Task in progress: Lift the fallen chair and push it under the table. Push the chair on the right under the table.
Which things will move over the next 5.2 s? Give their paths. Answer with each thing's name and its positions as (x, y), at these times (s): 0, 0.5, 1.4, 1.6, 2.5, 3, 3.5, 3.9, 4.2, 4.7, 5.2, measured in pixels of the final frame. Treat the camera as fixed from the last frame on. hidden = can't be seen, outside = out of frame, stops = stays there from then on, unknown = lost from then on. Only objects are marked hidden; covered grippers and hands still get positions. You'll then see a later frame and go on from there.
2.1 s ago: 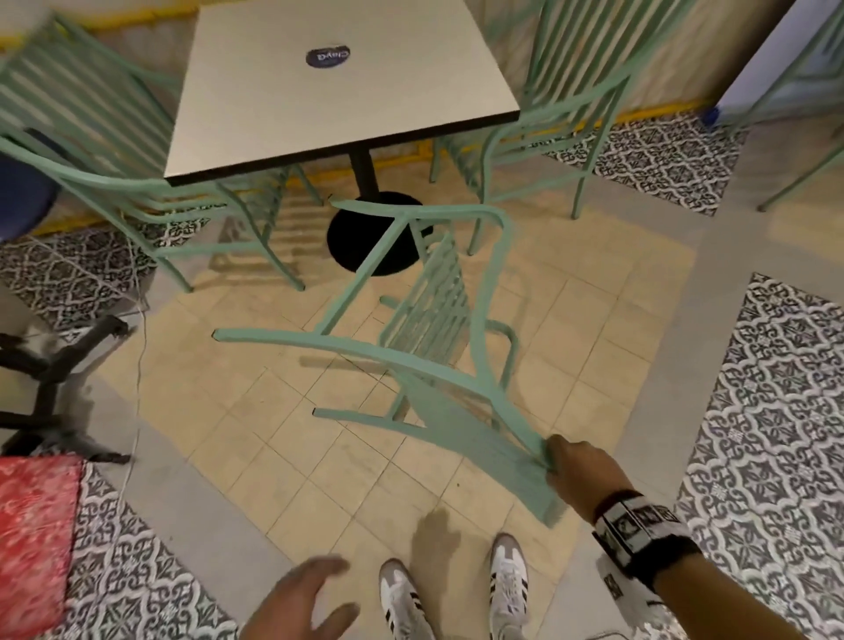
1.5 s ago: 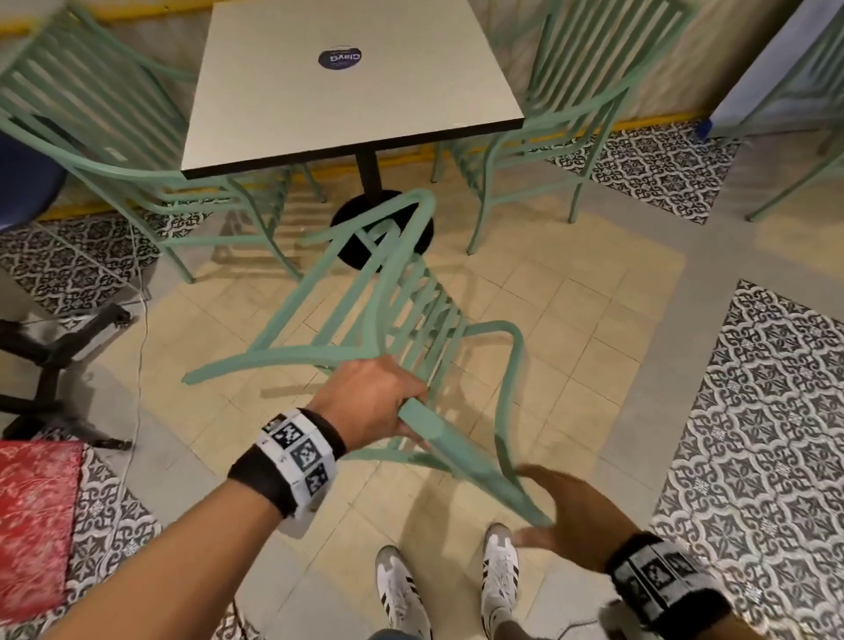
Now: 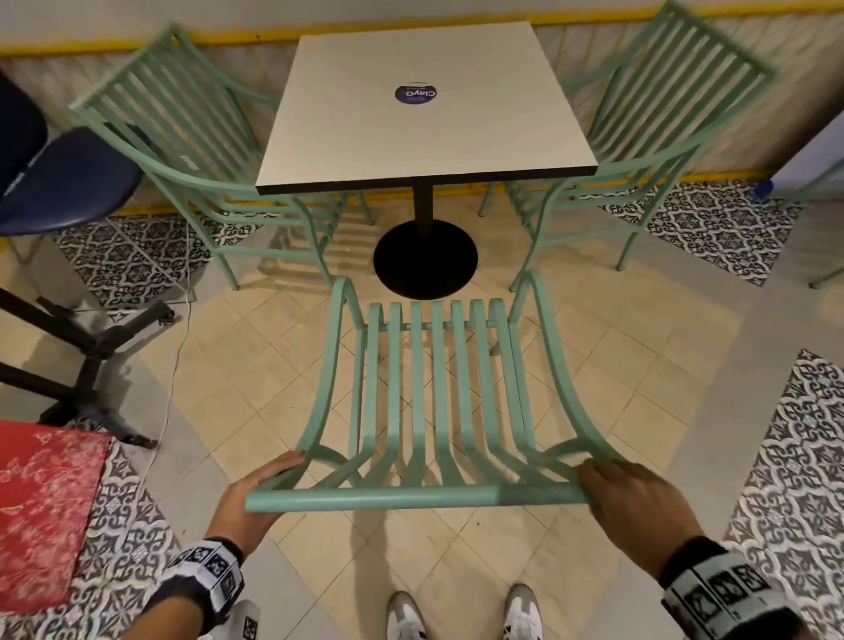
green slatted armchair: (433, 402) hidden hidden hidden hidden hidden (426, 295) stops

